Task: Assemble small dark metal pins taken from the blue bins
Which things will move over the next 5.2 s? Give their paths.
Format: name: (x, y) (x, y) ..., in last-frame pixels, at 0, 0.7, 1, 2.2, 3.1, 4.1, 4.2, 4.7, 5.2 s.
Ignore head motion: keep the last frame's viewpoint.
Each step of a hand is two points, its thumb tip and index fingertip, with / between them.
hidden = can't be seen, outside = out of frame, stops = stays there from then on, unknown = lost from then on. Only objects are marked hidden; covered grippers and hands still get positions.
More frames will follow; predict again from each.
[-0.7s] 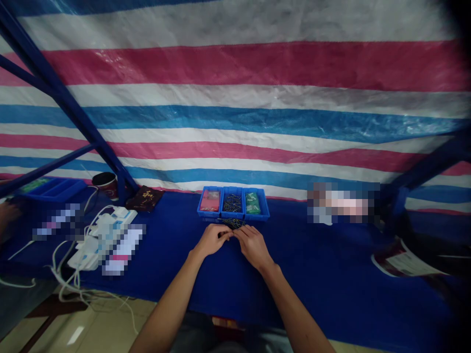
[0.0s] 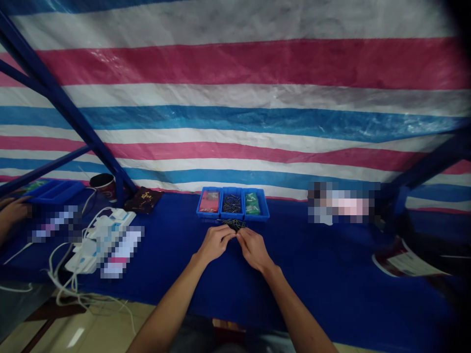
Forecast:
right hand: (239, 234)/(239, 242) (238, 232)/(241, 246) (238, 234)/(237, 236) (239, 234)/(237, 234) (240, 232)/(236, 231) (241, 231)/(237, 233) (241, 231)/(237, 235) (241, 231)/(239, 237) (240, 232)/(237, 232)

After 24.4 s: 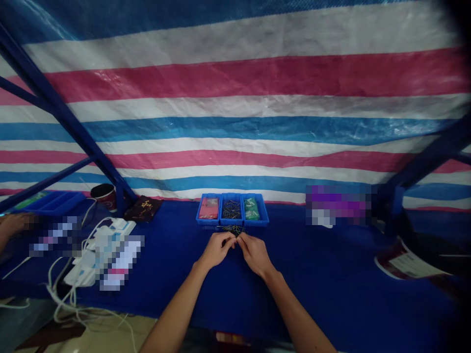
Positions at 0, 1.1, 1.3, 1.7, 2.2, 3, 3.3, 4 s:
right hand: (239, 238)/(239, 246) (240, 237)/(237, 242) (240, 237)/(241, 247) (241, 237)/(235, 238) (239, 239)/(235, 236) (239, 239)/(236, 240) stops

